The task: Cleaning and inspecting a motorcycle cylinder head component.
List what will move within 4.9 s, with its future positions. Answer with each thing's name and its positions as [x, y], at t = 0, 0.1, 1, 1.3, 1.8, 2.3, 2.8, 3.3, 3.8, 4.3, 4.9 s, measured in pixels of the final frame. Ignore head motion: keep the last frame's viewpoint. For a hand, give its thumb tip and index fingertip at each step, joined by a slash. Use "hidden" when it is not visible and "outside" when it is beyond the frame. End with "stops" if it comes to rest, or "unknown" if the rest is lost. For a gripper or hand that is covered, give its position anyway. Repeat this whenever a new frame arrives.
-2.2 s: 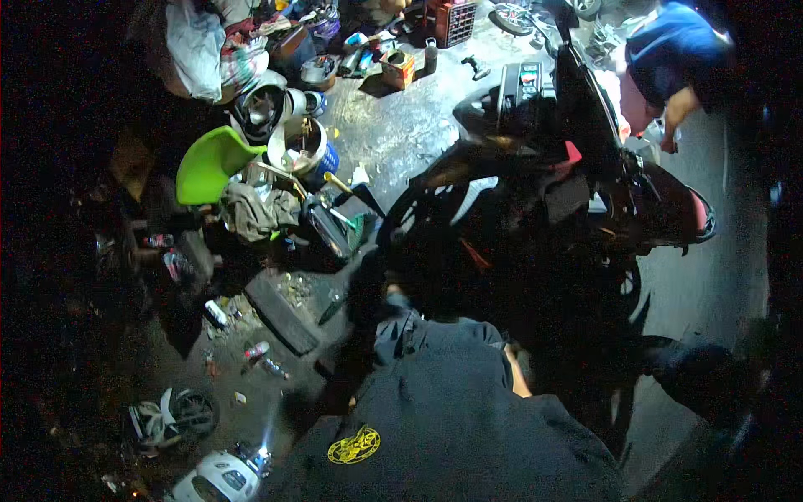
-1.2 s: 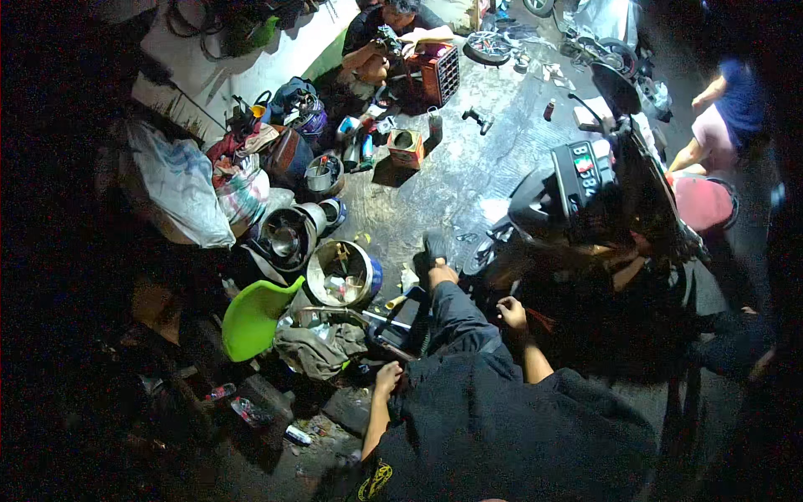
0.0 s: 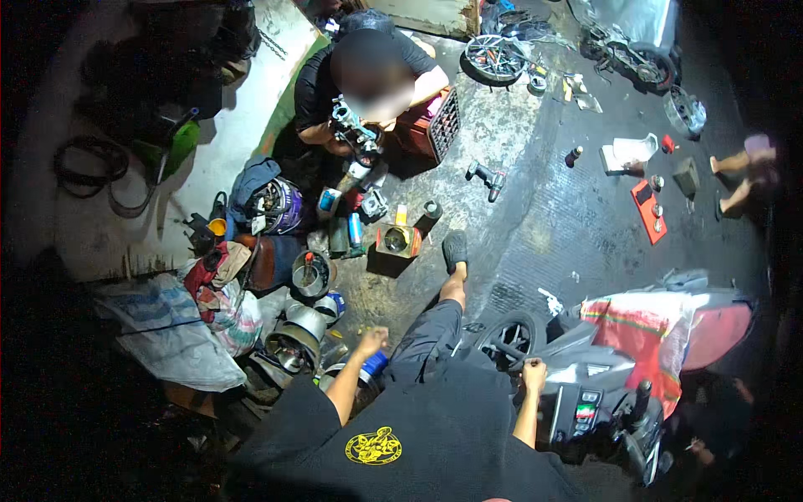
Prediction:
left hand: [387, 335]/[390, 333] [394, 308]/[396, 305] [536, 211]/[531, 207] [551, 192]/[547, 193] [488, 157]/[486, 155] [466, 137]/[463, 134] [456, 142]/[455, 138] [360, 131]/[344, 135] [363, 124]/[352, 121] [411, 154]/[404, 156] [411, 152]/[401, 140]
right hand: [528, 360]/[530, 362] [533, 343]/[534, 347] [532, 132]/[532, 129] [485, 115]/[477, 106] [439, 124]/[433, 105] [436, 119]/[433, 103] stops

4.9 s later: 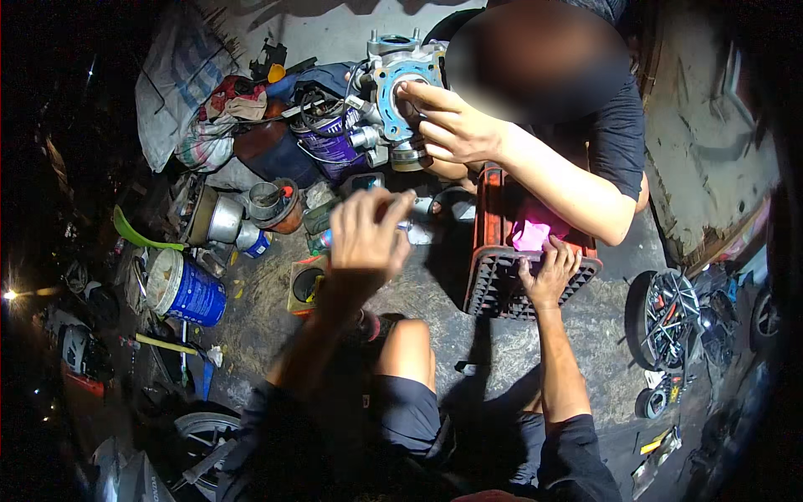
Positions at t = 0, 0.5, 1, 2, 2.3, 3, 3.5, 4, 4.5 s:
silver motorcycle cylinder head: [401, 94] [401, 94] [401, 94] [401, 94] [401, 94] [411, 161] [424, 210] [412, 228] [391, 277]
left hand: [404, 232]/[410, 197] [388, 126]/[397, 89] [396, 133]/[397, 99] [395, 87]/[362, 46] [407, 93]/[376, 51] [409, 137]/[403, 113] [412, 195]/[399, 165] [362, 217]/[383, 197] [298, 269]/[291, 234]
right hand: [524, 258]/[548, 242] [521, 258]/[545, 241] [520, 258]/[543, 240] [518, 258]/[542, 241] [520, 254]/[543, 236] [520, 256]/[544, 245] [517, 259]/[537, 241] [487, 277]/[500, 249] [457, 320]/[466, 302]

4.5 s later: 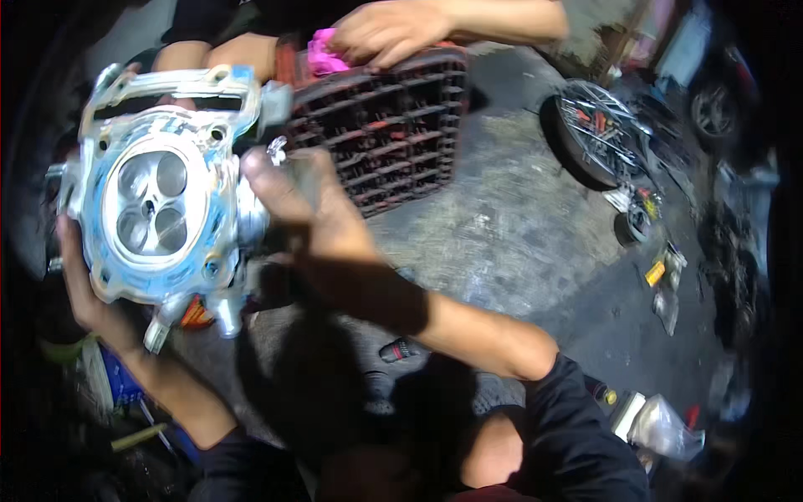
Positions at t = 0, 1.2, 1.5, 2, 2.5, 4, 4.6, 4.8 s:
silver motorcycle cylinder head: [163, 195] [592, 298] [329, 350] [222, 474] [256, 415] [469, 278] [468, 270] [469, 269]
left hand: [75, 249]/[65, 215] [565, 399]/[537, 317] [304, 415]/[268, 376] [235, 461]/[227, 439] [263, 412]/[261, 399] [445, 261]/[436, 252] [444, 267]/[443, 261] [445, 268]/[447, 262]
right hand: [244, 193]/[265, 165] [629, 344]/[629, 320] [465, 305]/[438, 271] [219, 465]/[198, 438] [278, 397]/[275, 373] [490, 307]/[512, 297] [450, 309]/[466, 284] [452, 308]/[467, 283]

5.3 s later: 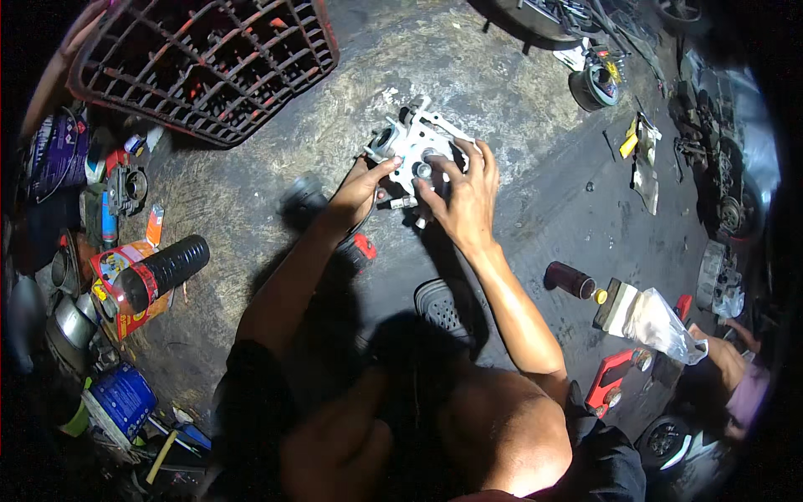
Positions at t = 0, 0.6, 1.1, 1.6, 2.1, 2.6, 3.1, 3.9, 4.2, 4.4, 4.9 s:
metal engine valve: [423, 171] [455, 198] [449, 250] [438, 246] [444, 257] [436, 233] hidden hidden [413, 125] [372, 212] [413, 212]
pink cloth: hidden hidden hidden hidden hidden hidden hidden hidden [441, 261] [413, 273] [435, 264]
left hand: [395, 160]/[398, 152] [378, 181]/[369, 167] [435, 274]/[430, 258] [440, 242]/[442, 248] [446, 254]/[453, 259] [429, 229]/[448, 224] [64, 82]/[81, 73] unknown
right hand: [425, 184]/[437, 163] [461, 212]/[471, 186] [450, 267]/[450, 240] [461, 231]/[456, 214] [459, 231]/[457, 221] [476, 221]/[473, 218] [472, 210]/[471, 209] [470, 225]/[471, 219] [443, 278]/[471, 185] [455, 269]/[462, 238] [456, 260]/[465, 238]

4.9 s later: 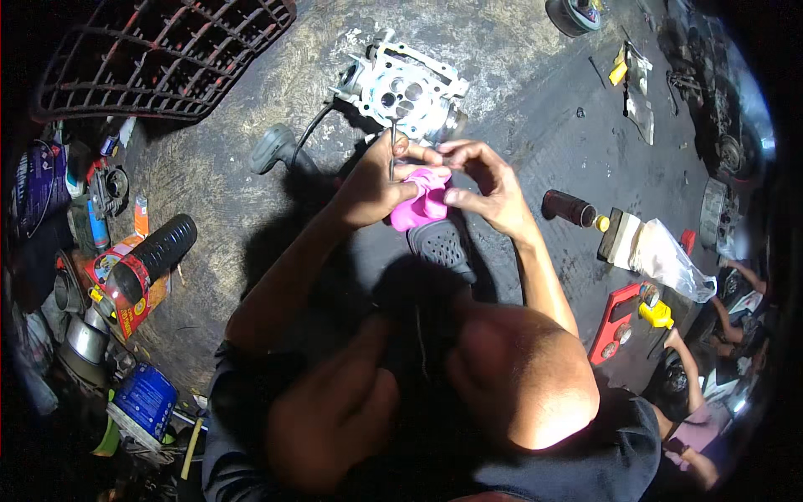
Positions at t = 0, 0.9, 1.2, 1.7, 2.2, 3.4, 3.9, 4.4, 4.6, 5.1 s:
metal engine valve: [393, 147] [352, 125] [349, 115] [405, 140] hidden [380, 177] hidden hidden hidden hidden
pink cloth: [423, 198] [437, 181] [434, 180] [454, 159] [406, 160] [428, 170] [411, 171] [401, 175] [394, 172] [399, 177]
left hand: [418, 185]/[417, 151] [387, 157]/[366, 127] [388, 141]/[360, 115] [425, 178]/[417, 150] [384, 170]/[383, 157] [365, 179]/[364, 176] [366, 195]/[363, 193] [362, 185]/[362, 181] [352, 187]/[345, 184] [355, 191]/[344, 193]
right hand: [443, 190]/[451, 167] [484, 163]/[470, 158] [471, 194]/[453, 188] [501, 148]/[471, 141] [484, 144]/[503, 127] [413, 227]/[411, 210] [424, 230]/[424, 216] [413, 228]/[416, 217] [410, 235]/[414, 225] [404, 232]/[412, 223]

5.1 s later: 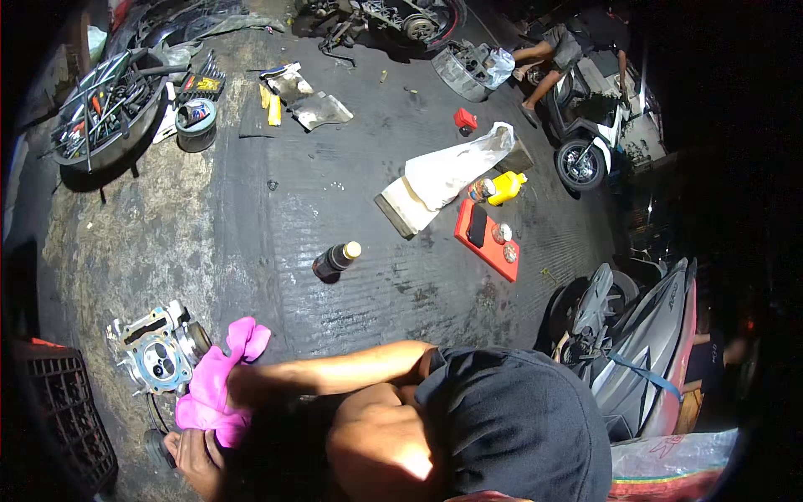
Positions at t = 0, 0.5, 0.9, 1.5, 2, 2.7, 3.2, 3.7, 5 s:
metal engine valve: hidden hidden hidden hidden [151, 403] [228, 386] [201, 402] [228, 395] [232, 402]
pink cloth: [218, 387] [221, 378] [216, 382] [220, 385] [214, 389] [204, 358] [198, 362] [205, 363] [205, 366]
left hand: [203, 430]/[201, 436] [213, 426]/[207, 418] [202, 419]/[198, 420] [214, 426]/[212, 427] [170, 413]/[168, 409] [225, 387]/[236, 378] [197, 406]/[213, 384] [229, 397]/[238, 385] [228, 404]/[249, 393]
right hand: [258, 415]/[254, 406] [250, 416]/[250, 406] [231, 418]/[232, 408] [208, 384]/[203, 401] [213, 367]/[201, 364] [214, 354]/[203, 341] [217, 347]/[199, 341] [217, 362]/[206, 347] [222, 363]/[211, 353]

